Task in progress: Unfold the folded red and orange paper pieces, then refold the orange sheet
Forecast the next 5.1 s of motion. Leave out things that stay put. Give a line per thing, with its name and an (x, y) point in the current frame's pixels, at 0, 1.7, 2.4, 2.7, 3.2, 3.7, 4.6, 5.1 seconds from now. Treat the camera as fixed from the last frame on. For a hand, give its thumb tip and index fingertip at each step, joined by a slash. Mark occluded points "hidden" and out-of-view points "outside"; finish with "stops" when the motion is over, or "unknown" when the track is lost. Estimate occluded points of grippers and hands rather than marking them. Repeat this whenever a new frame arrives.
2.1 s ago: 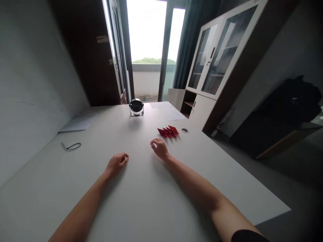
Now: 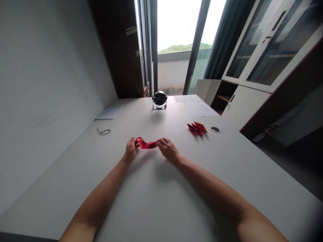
red origami paper: (146, 145) (153, 148) (149, 149) (148, 147) (154, 150) (151, 144) (153, 148) (150, 144)
right hand: (159, 146)/(156, 147) (157, 145)/(158, 146) (154, 147)/(152, 148) (154, 150)/(152, 150) (157, 147)/(155, 145) (158, 144)/(156, 139) (162, 140)/(160, 140) (163, 140)/(164, 141)

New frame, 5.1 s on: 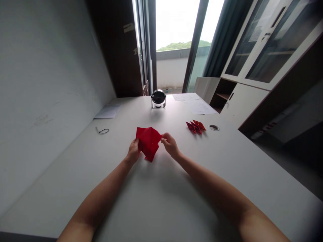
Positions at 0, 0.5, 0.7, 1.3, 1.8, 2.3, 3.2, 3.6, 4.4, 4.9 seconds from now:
red origami paper: (149, 143) (149, 144) (151, 144) (158, 142) (157, 136) (128, 135) (122, 134) stops
red origami paper: (191, 128) (191, 128) (191, 128) (191, 128) (191, 128) (192, 125) (153, 146) (152, 147) (150, 145) (155, 151)
left hand: (139, 137)/(141, 138) (138, 137)/(140, 138) (137, 136)/(139, 138) (147, 142)/(145, 142) (140, 143)/(143, 141) (116, 138)/(116, 137) (149, 146)/(149, 145) (146, 146)/(148, 146) (141, 139)/(142, 142) (151, 148)/(153, 149)
right hand: (162, 139)/(163, 140) (160, 138)/(159, 136) (161, 138)/(159, 136) (164, 136)/(162, 133) (168, 134)/(168, 134) (193, 128)/(193, 127) (160, 143)/(159, 144) (160, 145)/(159, 146) (160, 143)/(160, 144) (159, 143)/(158, 144)

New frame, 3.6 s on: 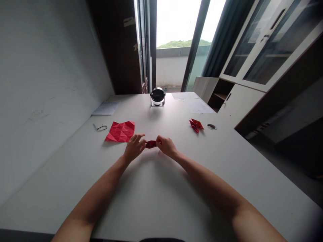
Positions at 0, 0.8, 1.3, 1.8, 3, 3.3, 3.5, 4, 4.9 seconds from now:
left hand: (145, 143)/(146, 144) (140, 136)/(140, 139) (150, 146)/(151, 147) (151, 147)/(152, 147) (148, 141)/(148, 145) (147, 139)/(148, 141) (146, 138)/(148, 140) stops
right hand: (158, 143)/(157, 144) (158, 141)/(158, 142) (158, 140)/(157, 142) (156, 141)/(154, 141) (155, 143)/(155, 145) (155, 143)/(154, 145) (153, 146)/(152, 148) (155, 142)/(153, 143) (158, 136)/(157, 139)

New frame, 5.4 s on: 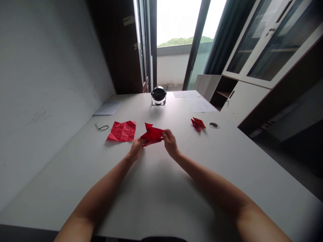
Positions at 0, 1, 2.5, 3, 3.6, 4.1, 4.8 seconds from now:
red origami paper: (152, 135) (153, 133) (153, 132) (139, 131) (122, 129) stops
red origami paper: (196, 124) (196, 124) (196, 124) (198, 124) (176, 126) (154, 143) (149, 141)
left hand: (146, 138)/(148, 139) (144, 136)/(145, 138) (139, 134)/(138, 135) unknown
right hand: (164, 132)/(163, 135) (161, 134)/(160, 137) (167, 130)/(166, 136) (202, 125)/(201, 126) (183, 130)/(183, 131) (159, 143)/(159, 145) (159, 142)/(159, 144)

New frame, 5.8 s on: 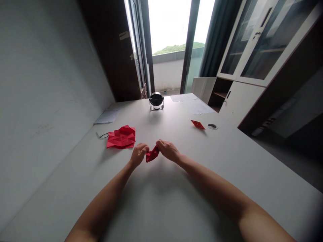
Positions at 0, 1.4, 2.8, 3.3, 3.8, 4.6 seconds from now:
red origami paper: (152, 154) (151, 153) (151, 142) (147, 140) (151, 141) (154, 141)
left hand: (148, 147)/(149, 153) (149, 149)/(152, 148) (140, 140)/(144, 141) (137, 140)/(140, 142) (139, 141)/(142, 141) (145, 145)/(143, 148)
right hand: (158, 145)/(158, 148) (157, 141)/(158, 139) (168, 133)/(169, 137) (162, 139)/(157, 135) (160, 139)/(159, 135) (162, 137)/(163, 134)

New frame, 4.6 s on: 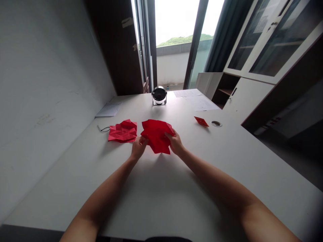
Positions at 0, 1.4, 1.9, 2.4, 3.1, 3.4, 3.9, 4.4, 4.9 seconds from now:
red origami paper: (158, 136) (155, 142) (139, 131) (124, 131) stops
orange origami paper: (201, 122) (201, 122) (201, 122) (201, 122) (202, 120) (176, 128) (160, 139) (158, 140) (157, 139)
left hand: (148, 139)/(146, 143) (138, 133)/(144, 136) (129, 128)/(130, 130) (114, 129)/(113, 130) (138, 135)/(140, 133) (154, 138)/(156, 136) (153, 142)/(155, 142) (152, 140)/(152, 142) (151, 138)/(151, 139)
right hand: (166, 132)/(167, 130) (165, 133)/(165, 133) (171, 129)/(170, 131) (169, 131)/(168, 133) (207, 123)/(209, 122) (183, 129)/(181, 129) (166, 136)/(165, 138) (167, 140)/(164, 138) (165, 140)/(163, 142)

